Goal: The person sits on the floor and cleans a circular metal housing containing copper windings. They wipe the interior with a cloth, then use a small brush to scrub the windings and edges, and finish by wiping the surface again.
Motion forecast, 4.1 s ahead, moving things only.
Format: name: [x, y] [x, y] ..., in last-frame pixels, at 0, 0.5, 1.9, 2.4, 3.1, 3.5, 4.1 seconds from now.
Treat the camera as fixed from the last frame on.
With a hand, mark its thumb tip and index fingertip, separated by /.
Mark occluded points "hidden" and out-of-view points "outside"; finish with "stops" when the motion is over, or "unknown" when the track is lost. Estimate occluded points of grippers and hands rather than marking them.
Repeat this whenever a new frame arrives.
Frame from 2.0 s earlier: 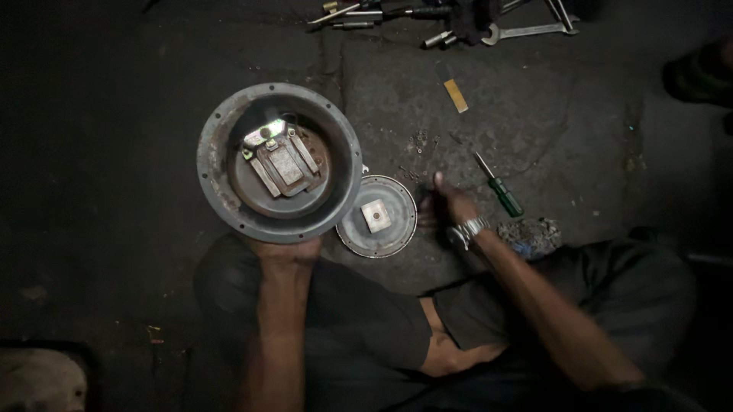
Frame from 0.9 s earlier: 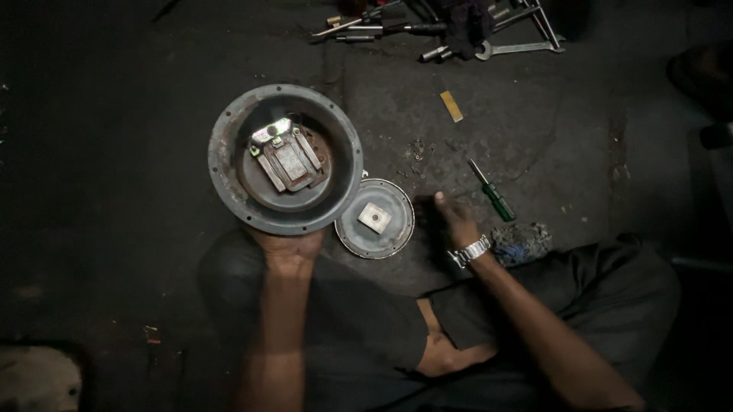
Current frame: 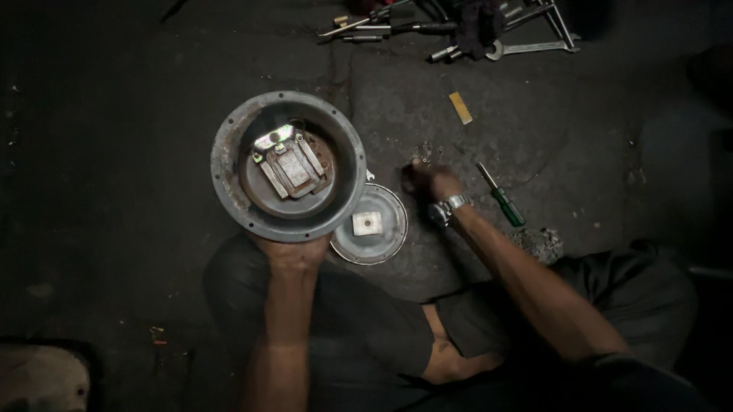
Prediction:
round metal housing with coil: [289, 166] [285, 166] [268, 156] [264, 163] [264, 172] [273, 179] [374, 197]
left hand: [241, 193]/[279, 161] [243, 202]/[277, 160] [258, 182]/[271, 166] [244, 186]/[263, 155] [227, 184]/[254, 145] [250, 199]/[273, 170] [317, 212]/[337, 197]
right hand: [417, 160]/[412, 170] [416, 188]/[414, 178] [393, 264]/[386, 268] [411, 210]/[423, 177] [419, 192]/[435, 160] [447, 171]/[453, 155] [460, 124]/[469, 123]

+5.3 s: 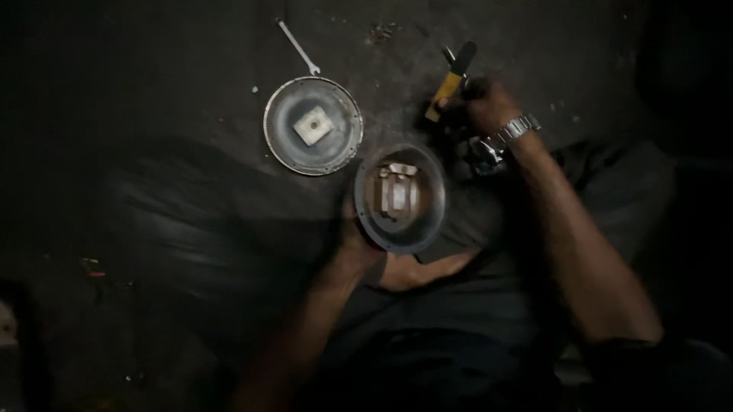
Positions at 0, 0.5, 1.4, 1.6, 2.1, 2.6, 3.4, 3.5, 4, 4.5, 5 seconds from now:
round metal housing with coil: [400, 198] [400, 191] [424, 197] [423, 208] [420, 208] [421, 198] [160, 202] [163, 197] [169, 206] [148, 212] [153, 203]
dirty blue-grey rag: [475, 154] [475, 154] [448, 234] [455, 169] [456, 175] [438, 310] [234, 185] [239, 187] [331, 237] [179, 159] [377, 203]
flat yellow and grey scraper blade: [450, 82] [431, 96] stops
left hand: [359, 187]/[382, 177] [364, 179]/[389, 169] [394, 182]/[412, 166] [387, 173]/[417, 173] [394, 173]/[426, 179] [383, 174]/[418, 176] [221, 237]/[151, 163] [223, 240]/[133, 163] [229, 247]/[80, 181] [221, 222]/[79, 191] [217, 245]/[86, 191]
right hand: [457, 105]/[467, 97] [491, 129]/[493, 111] [458, 220]/[438, 184] [469, 167]/[471, 145] [484, 213]/[456, 197] [475, 253]/[466, 250] [266, 177]/[262, 150] [254, 183]/[239, 146] [325, 227]/[307, 214] [201, 178]/[138, 134] [352, 205]/[348, 182]

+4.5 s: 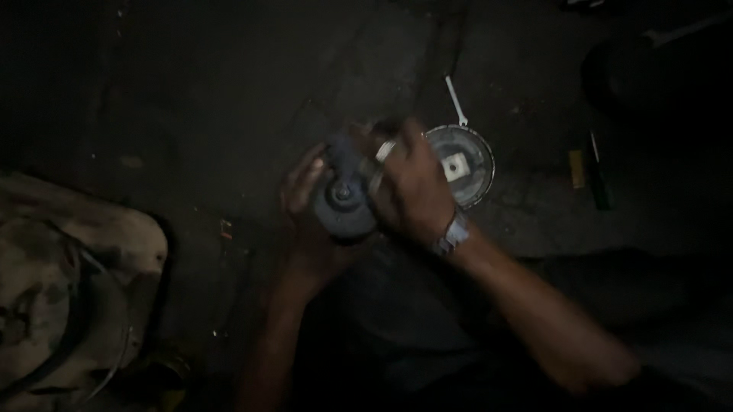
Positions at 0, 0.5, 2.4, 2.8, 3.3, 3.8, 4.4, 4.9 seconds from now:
round metal housing with coil: [347, 195] [357, 190] [358, 174] [370, 176] [365, 175] [353, 176] [331, 172] [368, 156]
dirty blue-grey rag: [364, 154] [499, 253] [343, 179] [321, 155] [292, 149] [232, 240] [505, 182] [526, 243]
left hand: [385, 222]/[323, 164] [376, 240]/[334, 168] [380, 207]/[374, 178] [346, 154]/[338, 132] [318, 148]/[306, 123] [231, 229]/[173, 214] [436, 229]/[376, 138] [407, 188]/[358, 108]
right hand: [382, 179]/[361, 130] [482, 247]/[482, 224] [409, 190]/[397, 166] [376, 218]/[396, 133] [378, 224]/[390, 137] [383, 217]/[389, 136] [513, 176]/[515, 149] [545, 225]/[535, 219]

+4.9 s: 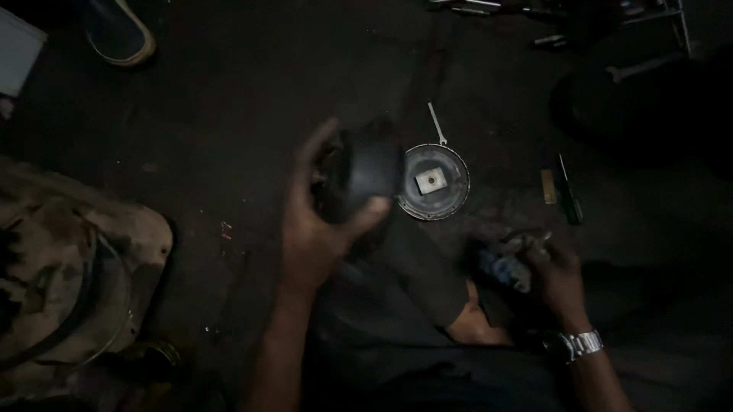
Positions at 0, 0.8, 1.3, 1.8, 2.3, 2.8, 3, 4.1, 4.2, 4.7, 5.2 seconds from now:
round metal housing with coil: [357, 183] [431, 206] [436, 207] [438, 205] [441, 205] [453, 202] [445, 205] [437, 201] [439, 204] [385, 200] [387, 206]
dirty blue-grey rag: [506, 263] [482, 283] [508, 263] [529, 247] [545, 234] [559, 245] stops
flat yellow and grey scraper blade: [547, 180] [547, 180] [547, 180] [547, 180] [547, 180] [547, 180] [547, 180] [521, 229] [525, 223] [489, 178] [436, 206]
left hand: [394, 216]/[349, 136] [381, 237]/[391, 194] [389, 242]/[402, 202] [394, 218]/[412, 184] [402, 215]/[424, 184] [405, 212]/[427, 184] [402, 207]/[425, 181] [398, 204]/[422, 185] [398, 205]/[423, 186] [317, 212]/[348, 162] [388, 233]/[372, 178]
right hand: [525, 249]/[516, 242] [515, 273]/[517, 250] [549, 266]/[538, 242] [422, 223]/[414, 196] [541, 224]/[552, 202] [590, 180]/[600, 182] [561, 184]/[568, 191] [504, 233]/[500, 222] [505, 224]/[499, 217] [473, 186]/[470, 172] [416, 223]/[419, 215]

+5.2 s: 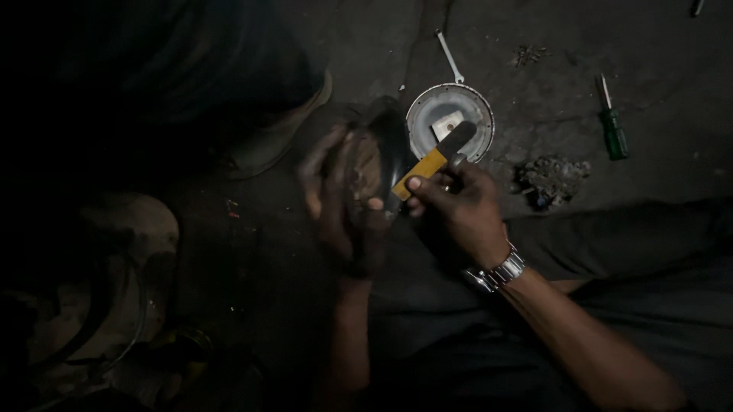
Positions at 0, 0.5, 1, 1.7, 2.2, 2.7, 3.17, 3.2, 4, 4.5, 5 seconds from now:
flat yellow and grey scraper blade: [434, 160] [427, 160] [415, 158] [415, 173] [419, 201] hidden hidden hidden hidden hidden hidden
left hand: [370, 198]/[350, 141] [373, 197]/[353, 144] [367, 200]/[353, 141] [362, 200]/[346, 139] [365, 199]/[350, 138] [384, 195]/[365, 138] [383, 195]/[365, 143] [378, 191]/[362, 142] [355, 213]/[356, 148] stops
right hand: [414, 183]/[418, 173] [409, 181]/[409, 186] [400, 183]/[403, 182] [400, 204]/[401, 185] [403, 217]/[416, 219] [428, 233]/[414, 220] [417, 255]/[406, 220] [417, 261]/[408, 226] [409, 253]/[401, 228] [413, 256]/[409, 229] [409, 251]/[406, 227]

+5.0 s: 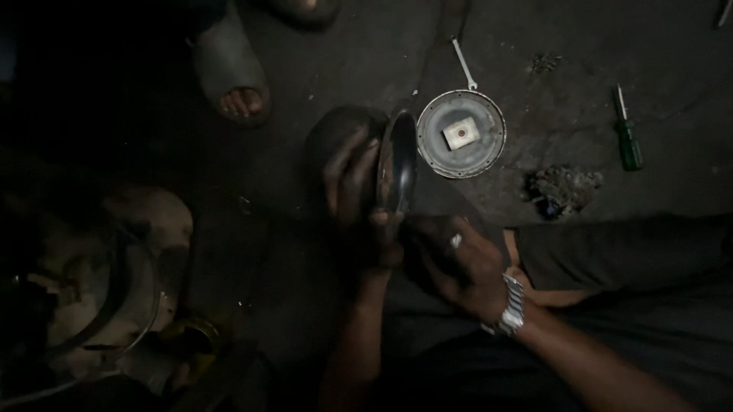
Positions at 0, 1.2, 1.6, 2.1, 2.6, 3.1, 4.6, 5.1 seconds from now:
left hand: [371, 207]/[374, 140] [374, 200]/[380, 136] [393, 202]/[387, 134] [396, 196]/[388, 135] [385, 201]/[387, 134] [384, 199]/[383, 131] [377, 187]/[377, 129] [374, 181]/[375, 125]
right hand: [423, 249]/[420, 226] [433, 250]/[428, 228] [431, 224]/[431, 205] [432, 231]/[429, 203] [429, 228]/[427, 205] [430, 226]/[426, 205] [430, 210]/[433, 195] [430, 203]/[428, 198]

